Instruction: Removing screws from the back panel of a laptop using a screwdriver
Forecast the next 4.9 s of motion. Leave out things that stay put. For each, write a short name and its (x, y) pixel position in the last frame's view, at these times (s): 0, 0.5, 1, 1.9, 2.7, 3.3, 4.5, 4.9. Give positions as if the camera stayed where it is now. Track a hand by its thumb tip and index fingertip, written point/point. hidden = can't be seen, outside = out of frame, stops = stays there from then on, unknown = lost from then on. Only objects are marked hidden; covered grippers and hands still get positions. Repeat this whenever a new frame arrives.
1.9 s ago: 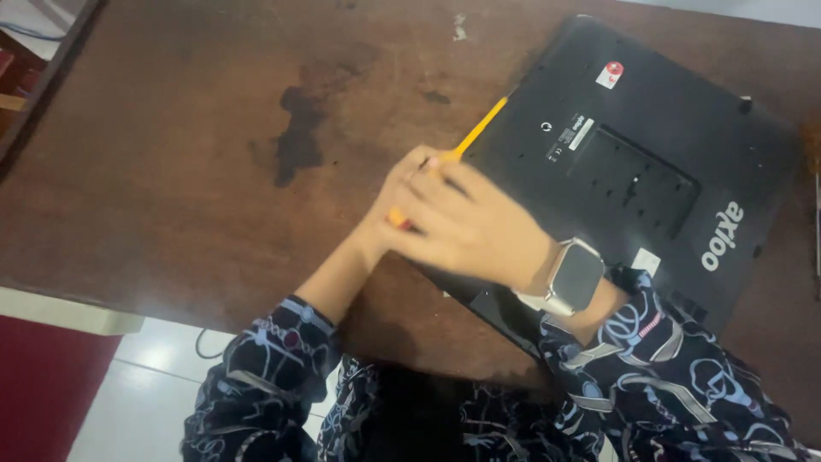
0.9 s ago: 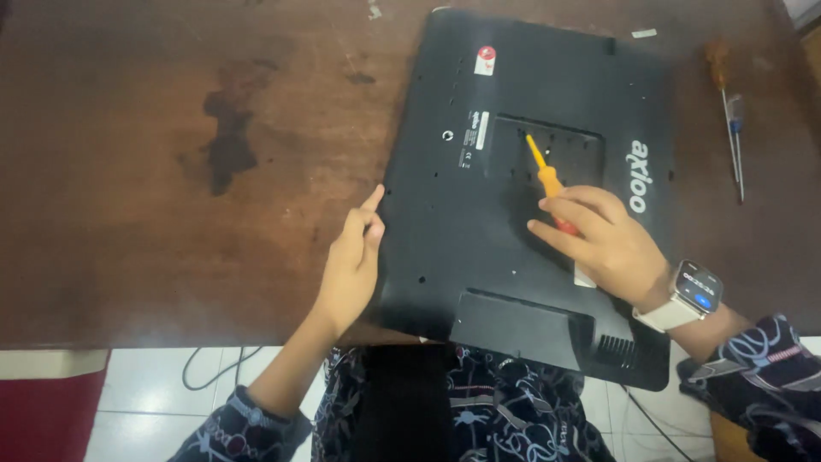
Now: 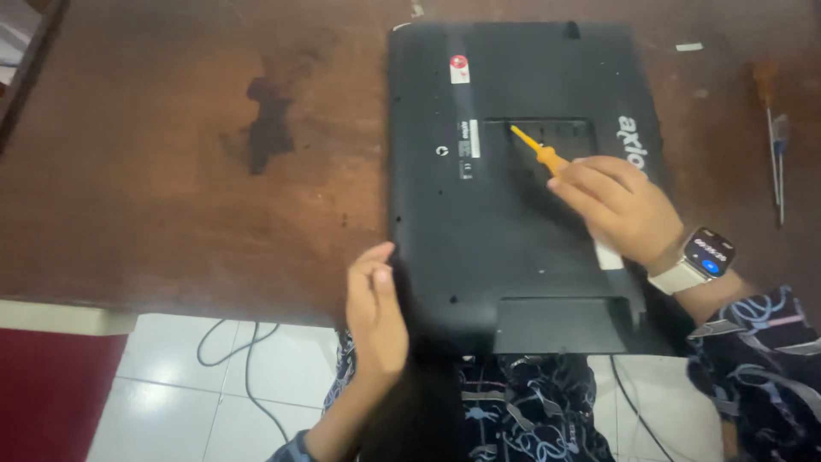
yellow screwdriver with red cap: (550, 158) (413, 198) (404, 212) (413, 207) (404, 187) (385, 195) (410, 189) (407, 182)
left hand: (379, 271)/(392, 271) (361, 223)/(375, 229) (364, 225)/(376, 231) (373, 233)/(389, 228) (364, 232)/(382, 216) (391, 224)/(396, 219) (398, 225)/(399, 218) (399, 223)/(395, 221)
right hand: (575, 188)/(556, 184) (432, 194)/(439, 173) (413, 210)/(418, 192) (409, 213)/(424, 187) (408, 188)/(404, 167) (373, 235)/(381, 207) (393, 223)/(395, 199) (387, 221)/(384, 206)

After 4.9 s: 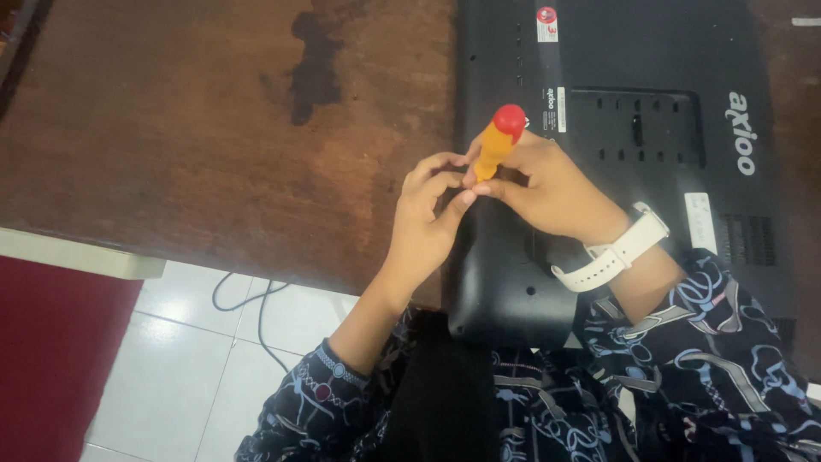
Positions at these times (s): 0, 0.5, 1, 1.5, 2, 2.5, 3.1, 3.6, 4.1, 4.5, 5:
yellow screwdriver with red cap: (495, 148) (471, 187) (466, 184) (486, 171) (495, 155) (486, 164) (500, 162) (494, 168) (489, 160) (493, 154) (503, 163)
left hand: (476, 193)/(470, 191) (477, 205)/(461, 202) (474, 204)/(463, 205) (477, 204)/(468, 195) (477, 199)/(475, 189) (473, 197)/(471, 201) (471, 200)/(472, 190) (478, 197)/(466, 202) (479, 196)/(465, 201) (475, 193)/(472, 188) (355, 94)/(374, 78)
right hand: (468, 191)/(464, 173) (470, 205)/(473, 183) (469, 202)/(472, 193) (469, 198)/(474, 179) (474, 190)/(479, 171) (471, 195)/(476, 184) (472, 189)/(482, 186) (466, 196)/(466, 186) (470, 195)/(471, 182) (470, 193)/(483, 180) (481, 193)/(491, 187)

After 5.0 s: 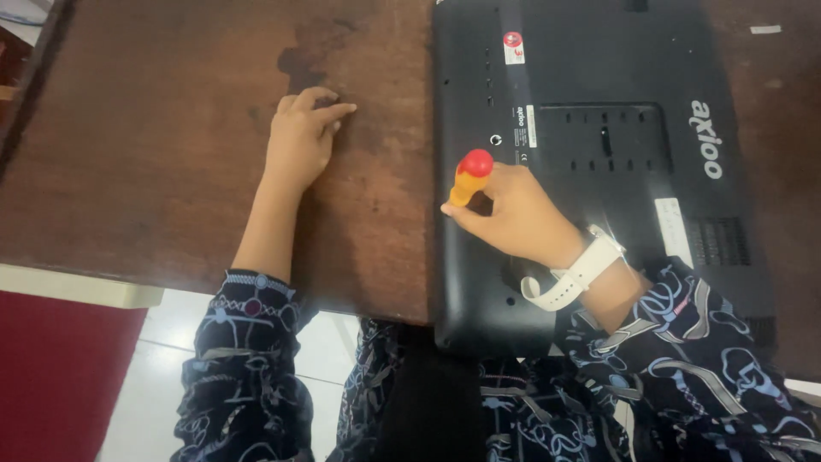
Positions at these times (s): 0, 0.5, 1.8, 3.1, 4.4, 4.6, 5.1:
black Axioo computer: (590, 173) (590, 173) (593, 199) (575, 152) stops
yellow screwdriver with red cap: (468, 181) (465, 189) (478, 190) (539, 71) (535, 72) (534, 69) (473, 96)
left hand: (333, 122)/(349, 106) (372, 89)/(378, 96) (538, 12)/(539, 23) (443, 147)/(451, 154) (438, 143)/(453, 150) (427, 135)/(447, 136) (373, 125)/(397, 119)
right hand: (449, 210)/(459, 204) (443, 210)/(465, 211) (452, 206)/(473, 212) (471, 109)/(465, 123) (467, 112)/(462, 116) (463, 111)/(460, 119) (429, 142)/(437, 151)

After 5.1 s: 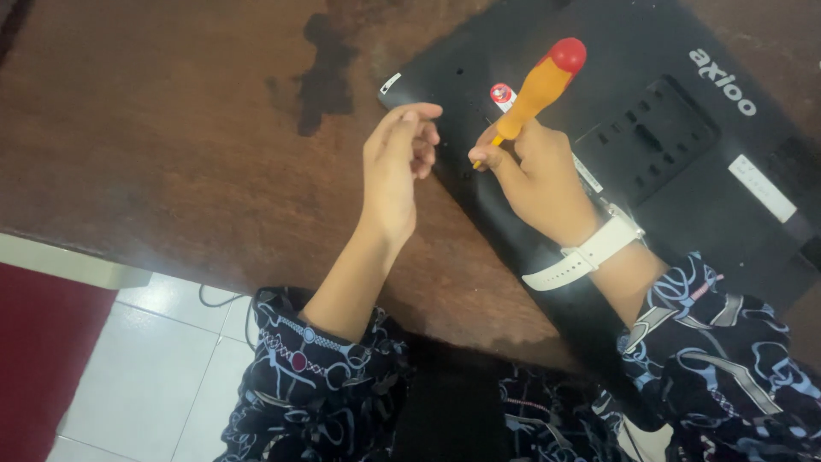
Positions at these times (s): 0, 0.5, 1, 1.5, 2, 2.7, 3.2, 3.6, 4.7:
yellow screwdriver with red cap: (532, 98) (505, 114) (511, 125) (520, 126) (503, 116) (479, 124) (478, 120) (482, 128) (499, 134)
left hand: (411, 115)/(438, 111) (425, 120)/(445, 117) (437, 126)/(454, 122) (509, 177)/(485, 141) (495, 158)/(479, 126) (499, 157)/(493, 126) (495, 159)/(486, 128) (501, 165)/(486, 154) (508, 169)/(492, 146)
right hand: (474, 143)/(480, 153) (460, 156)/(475, 163) (461, 163)/(485, 168) (467, 169)/(496, 176) (468, 174)/(488, 169) (467, 173)/(486, 162) (471, 176)/(487, 164) (471, 173)/(486, 166) (472, 171)/(478, 162)

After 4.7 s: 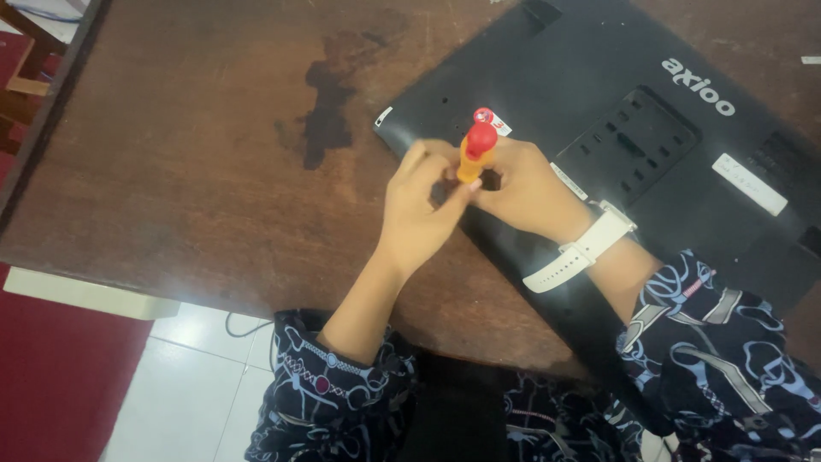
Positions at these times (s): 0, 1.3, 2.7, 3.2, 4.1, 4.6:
yellow screwdriver with red cap: (475, 154) (470, 145) (457, 148) (471, 146) (480, 153) (460, 144)
left hand: (485, 185)/(468, 166) (473, 176)/(462, 148) (469, 183)/(463, 156) (469, 179)/(468, 153) (477, 181)/(467, 160) (470, 179)/(461, 171)

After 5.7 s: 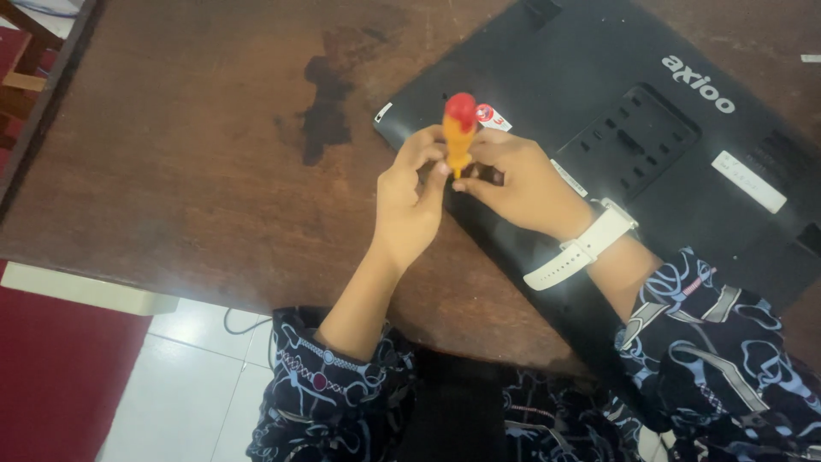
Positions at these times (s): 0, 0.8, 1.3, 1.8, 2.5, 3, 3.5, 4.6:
black Axioo computer: (605, 172) (618, 189) (584, 204) (574, 258) (550, 182) (544, 178) (544, 178) (531, 259)
yellow screwdriver with red cap: (459, 135) (655, 106) outside outside stops
left hand: (451, 163)/(452, 138) (469, 88)/(484, 58) (463, 105)/(456, 99) (405, 225)/(401, 181) (420, 213)/(398, 172) (516, 106)/(490, 53) (516, 103)/(493, 64) (383, 363)/(395, 266)
right hand: (450, 190)/(466, 183) (684, 195)/(674, 204) outside (713, 365)/(781, 325) (709, 233)/(715, 195) (615, 130)/(674, 69) (591, 116)/(628, 78) (662, 395)/(701, 327)

